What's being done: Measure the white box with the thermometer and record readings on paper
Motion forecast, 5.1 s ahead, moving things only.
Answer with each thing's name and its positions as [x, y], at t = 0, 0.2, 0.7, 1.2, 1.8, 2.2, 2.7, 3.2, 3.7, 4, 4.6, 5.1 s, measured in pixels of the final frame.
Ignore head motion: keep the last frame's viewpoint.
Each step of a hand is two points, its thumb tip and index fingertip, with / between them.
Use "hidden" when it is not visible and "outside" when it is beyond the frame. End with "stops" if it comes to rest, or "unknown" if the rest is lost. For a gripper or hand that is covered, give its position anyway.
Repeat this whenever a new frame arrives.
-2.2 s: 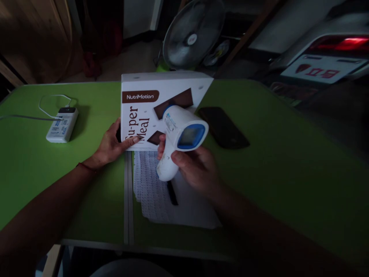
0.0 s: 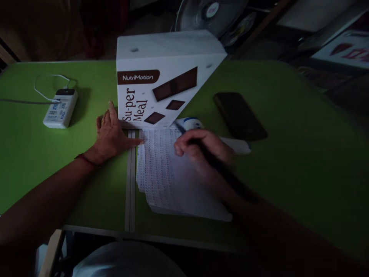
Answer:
black pen: [213, 160] [212, 156] [206, 149] [200, 150] [202, 148] [203, 149] [201, 151] [203, 150] [205, 149] [207, 150] [206, 150] [203, 152]
right hand: [181, 143]/[174, 141] [180, 139]/[167, 139] [168, 143]/[165, 144] [165, 144]/[163, 144] [166, 143]/[164, 143] [168, 143]/[166, 144] [166, 144]/[164, 146] [168, 144]/[166, 146] [170, 143]/[168, 145] [170, 143]/[168, 146] [169, 144]/[167, 146] [165, 146]/[165, 148]

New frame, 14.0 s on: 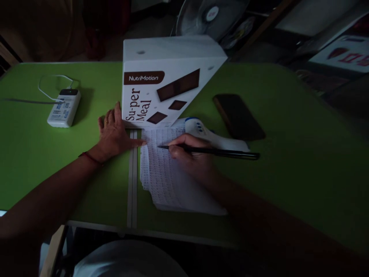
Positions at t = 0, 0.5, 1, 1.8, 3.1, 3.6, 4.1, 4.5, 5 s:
white NutriMotion Super Meal box: [165, 84] [165, 84] [165, 84] [165, 84] [165, 84] [164, 79] [162, 73] [167, 83] [167, 81]
white and blue infrared thermometer: [209, 136] [209, 136] [209, 136] [209, 136] [209, 136] [197, 133] [219, 126] [179, 133] [178, 133]
black pen: [208, 151] [209, 151] [209, 151] [208, 151] [177, 164] stops
left hand: [145, 145]/[122, 107] [146, 146]/[122, 106] [146, 145]/[122, 107] [145, 145]/[119, 107] [137, 141]/[118, 101] unknown

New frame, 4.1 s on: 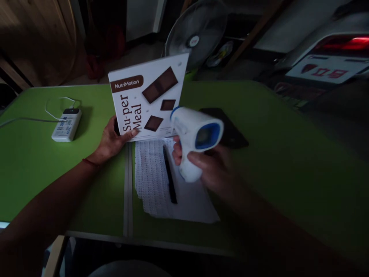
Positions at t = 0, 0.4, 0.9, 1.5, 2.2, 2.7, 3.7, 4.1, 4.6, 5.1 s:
white NutriMotion Super Meal box: [148, 99] [153, 105] stops
white and blue infrared thermometer: [194, 140] [166, 146] [164, 145] [162, 146] [192, 142] stops
black pen: [170, 175] [170, 175] [170, 175] [170, 175] [170, 175] [178, 173] [205, 152] [202, 155] [203, 149] [193, 155]
left hand: [140, 131]/[127, 121] [140, 133]/[132, 124] [140, 131]/[132, 124] [141, 131]/[132, 125] [143, 133]/[132, 117] [141, 151]/[118, 123] [144, 155]/[117, 124] [143, 151]/[117, 124] [144, 155]/[116, 124] [144, 155]/[116, 124]
right hand: [179, 152]/[178, 155] [156, 152]/[158, 158] [155, 153]/[155, 157] [153, 154]/[154, 158] [190, 155]/[200, 151] [165, 166]/[164, 156] [168, 151]/[164, 150] [165, 154]/[163, 152] [165, 152]/[167, 152] [163, 153]/[165, 155]

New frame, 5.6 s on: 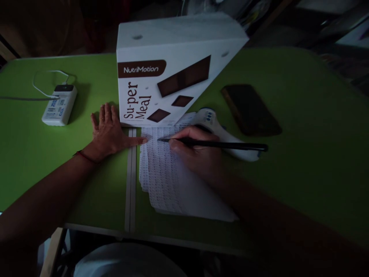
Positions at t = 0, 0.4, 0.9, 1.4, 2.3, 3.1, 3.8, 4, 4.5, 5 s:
black pen: [212, 144] [213, 142] [213, 144] [220, 143] [220, 143] [213, 145] [216, 143] stops

